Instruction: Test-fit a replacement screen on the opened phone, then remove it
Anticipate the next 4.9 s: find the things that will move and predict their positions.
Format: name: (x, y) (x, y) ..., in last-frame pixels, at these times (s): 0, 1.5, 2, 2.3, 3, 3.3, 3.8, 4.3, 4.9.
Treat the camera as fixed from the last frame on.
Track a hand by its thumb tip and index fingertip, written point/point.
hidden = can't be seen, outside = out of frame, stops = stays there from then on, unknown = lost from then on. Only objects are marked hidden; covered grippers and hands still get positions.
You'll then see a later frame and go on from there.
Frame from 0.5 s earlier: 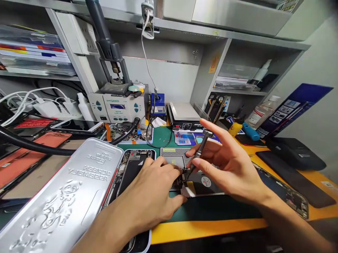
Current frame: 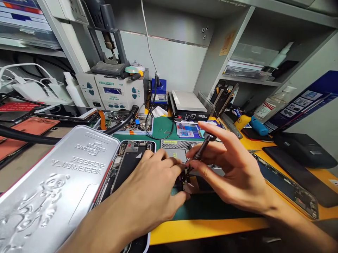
dark precision screwdriver: (199, 154) (200, 160) (200, 161) (199, 162) (196, 163) (197, 161) (203, 156) (203, 157) (208, 150)
left hand: (187, 191)/(182, 181) (189, 193)/(187, 183) (188, 194)/(184, 185) (188, 193)/(184, 184) (188, 195)/(182, 188) (187, 192)/(183, 187) (191, 192)/(184, 179) (192, 191)/(185, 178) (193, 190)/(186, 175)
right hand: (195, 164)/(198, 124) (191, 167)/(199, 155) (195, 166)/(203, 159) (193, 167)/(199, 156) (200, 169)/(194, 158) (196, 167)/(194, 155) (199, 158)/(203, 142) (199, 163)/(201, 146) (201, 153)/(210, 137)

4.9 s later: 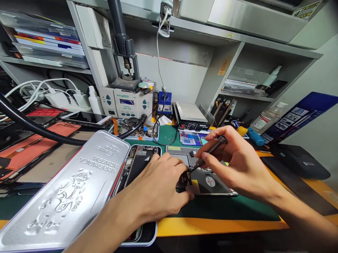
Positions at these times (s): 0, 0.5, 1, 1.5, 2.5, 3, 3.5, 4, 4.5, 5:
dark precision screwdriver: (207, 154) (210, 141) (215, 141) (210, 162) (202, 162) (200, 162) (199, 162) (199, 163) (199, 162) (203, 160)
left hand: (194, 189)/(189, 177) (178, 161)/(177, 169) (171, 157)/(169, 168) (188, 192)/(189, 179) (192, 190)/(189, 183) (193, 191)/(190, 183) (190, 192)/(186, 188) (190, 192)/(187, 186) (191, 190)/(187, 185) (191, 190)/(187, 182)
right hand: (201, 156)/(209, 144) (202, 141)/(215, 128) (209, 140)/(221, 128) (205, 166)/(207, 150) (198, 166)/(198, 151) (194, 167)/(196, 153) (194, 169)/(198, 159) (195, 169)/(195, 157) (196, 170)/(191, 150) (197, 161)/(198, 143)

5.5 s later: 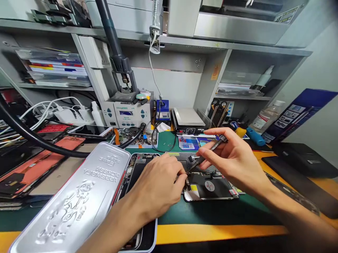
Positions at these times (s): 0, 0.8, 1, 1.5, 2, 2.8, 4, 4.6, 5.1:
replacement phone screen with yellow sticker: (210, 187) (210, 187) (210, 187) (210, 187) (209, 188) (206, 186) (208, 186) (223, 196) (213, 252)
dark precision screwdriver: (206, 153) (227, 142) (230, 131) (194, 146) hidden hidden hidden hidden hidden
left hand: (181, 171)/(181, 180) (172, 164)/(165, 170) (169, 158)/(169, 164) (160, 190)/(162, 194) (182, 185)/(184, 170) (190, 182)/(192, 163) (190, 183)/(191, 165) (224, 236)/(196, 170) outside/(226, 221)
right hand: (198, 147)/(205, 134) (221, 138)/(223, 124) (222, 133)/(219, 110) (193, 151)/(191, 146) (209, 179)/(205, 172) (223, 204)/(207, 171) (227, 206)/(212, 178) (235, 222)/(225, 187) (250, 241)/(251, 218)

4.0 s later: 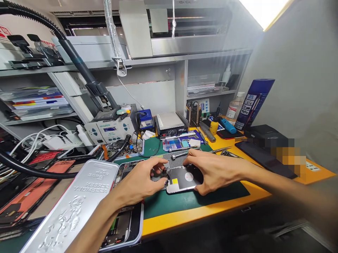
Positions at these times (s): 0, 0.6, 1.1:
replacement phone screen with yellow sticker: (186, 178) (189, 182) (173, 222)
left hand: (166, 178)/(169, 163) (170, 206)/(165, 166) (159, 247)/(178, 198)
right hand: (199, 190)/(188, 170) (198, 200)/(189, 174) (194, 207)/(185, 189)

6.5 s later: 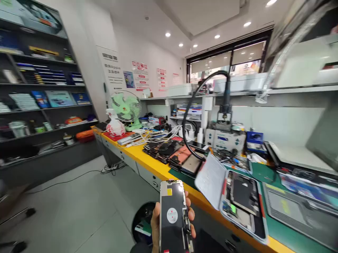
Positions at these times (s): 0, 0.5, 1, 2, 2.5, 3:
replacement phone screen with yellow sticker: (174, 216) (117, 162) (100, 141) (127, 136) (127, 137) (130, 137)
left hand: (157, 199)/(180, 185) (109, 161)/(122, 157) (97, 133)/(106, 129) (120, 134)/(121, 136) (122, 135)/(124, 137) (124, 134)/(125, 137)

